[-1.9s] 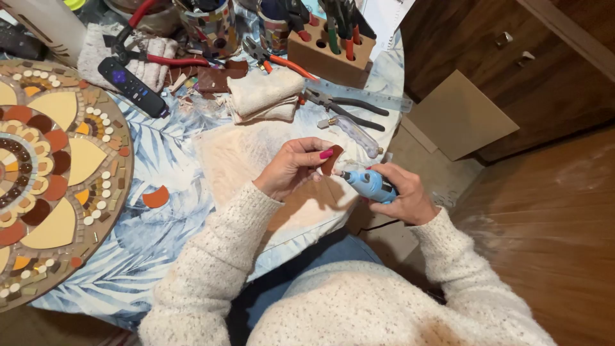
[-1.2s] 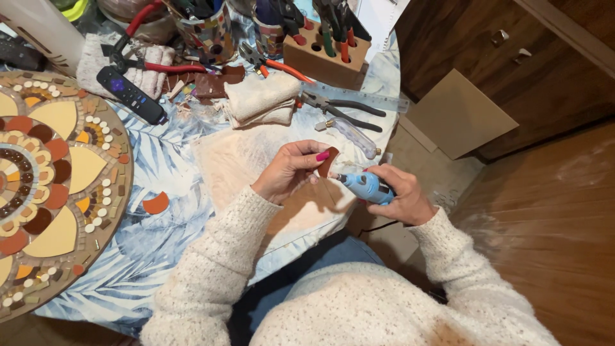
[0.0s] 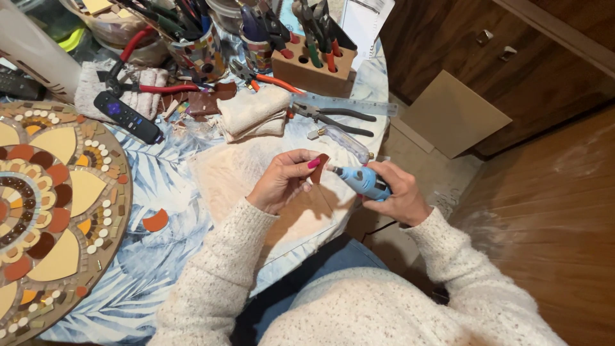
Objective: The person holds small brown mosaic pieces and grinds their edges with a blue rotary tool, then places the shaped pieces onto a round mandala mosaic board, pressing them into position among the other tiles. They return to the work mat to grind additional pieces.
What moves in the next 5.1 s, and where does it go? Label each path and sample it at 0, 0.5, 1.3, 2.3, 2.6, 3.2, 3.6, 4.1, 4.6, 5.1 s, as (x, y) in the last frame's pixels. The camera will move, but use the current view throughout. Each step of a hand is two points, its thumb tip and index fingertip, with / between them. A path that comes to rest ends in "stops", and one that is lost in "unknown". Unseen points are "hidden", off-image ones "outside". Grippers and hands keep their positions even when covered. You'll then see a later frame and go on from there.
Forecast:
blue rotary tool: (365, 182) (368, 178) (369, 182) (366, 185) (383, 169) (365, 184) stops
right hand: (364, 201)/(367, 167) (365, 194)/(371, 160) (359, 196)/(367, 167) (358, 198)/(364, 169) (365, 182)/(383, 157) (355, 198)/(362, 168) stops

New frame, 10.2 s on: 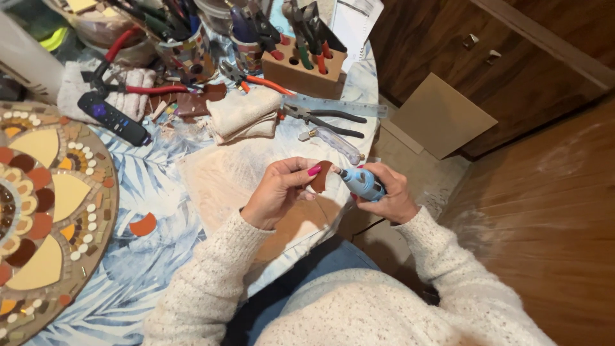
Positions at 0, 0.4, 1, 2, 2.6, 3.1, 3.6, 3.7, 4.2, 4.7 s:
blue rotary tool: (363, 184) (365, 181) (364, 182) (368, 180) (361, 187) (360, 189) stops
right hand: (358, 197)/(362, 169) (360, 195)/(365, 165) (361, 198)/(365, 166) (363, 195)/(369, 164) (359, 203)/(361, 172) (361, 208)/(360, 175) stops

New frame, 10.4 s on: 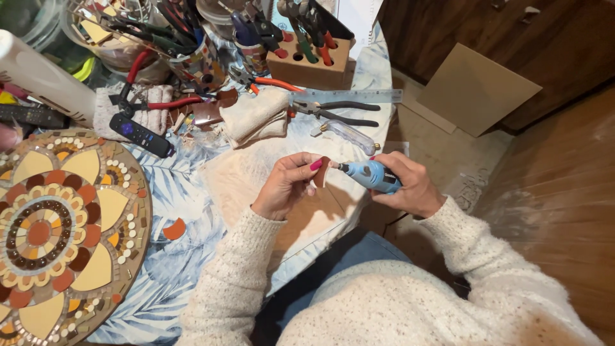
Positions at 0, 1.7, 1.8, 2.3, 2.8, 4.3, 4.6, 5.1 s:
blue rotary tool: (372, 176) hidden hidden hidden hidden (355, 93) stops
brown curved mosaic piece: (320, 171) (270, 138) (273, 143) (274, 140) (271, 138) (155, 202) (206, 197) (224, 213)
left hand: (315, 165)/(324, 163) (260, 140)/(271, 130) (258, 142)/(269, 131) (259, 141)/(270, 129) (255, 139)/(266, 125) (156, 212)/(152, 207) (205, 208)/(202, 202) (220, 222)/(219, 218)

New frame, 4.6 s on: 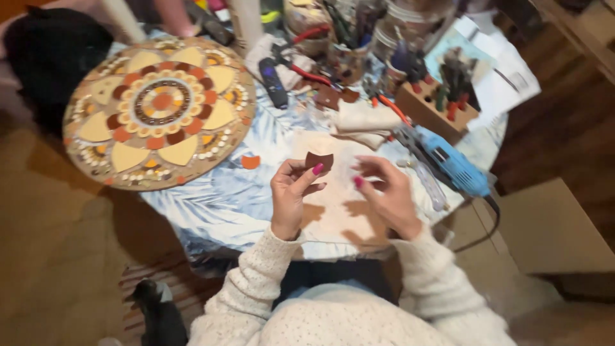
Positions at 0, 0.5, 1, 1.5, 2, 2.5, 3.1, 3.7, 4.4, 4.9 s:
brown curved mosaic piece: (319, 161) (322, 181) (319, 199) (315, 212) (312, 218) (302, 218) (216, 197) (151, 179) (126, 150) (122, 141)
left hand: (314, 168)/(312, 164) (316, 185)/(315, 183) (310, 190)/(313, 193) (280, 203)/(285, 192) (301, 225)/(300, 216) (291, 224)/(289, 220) (216, 206)/(222, 205) (152, 186)/(154, 180) (117, 169)/(104, 163) (123, 170)/(103, 157)
right hand: (359, 180)/(360, 158) (350, 165)/(337, 173) (326, 201)/(324, 202) (325, 212)/(322, 216) (323, 218)/(320, 220) (308, 223)/(308, 204) (220, 210)/(205, 195) (164, 187)/(138, 173) (138, 154)/(123, 145) (135, 141)/(119, 133)

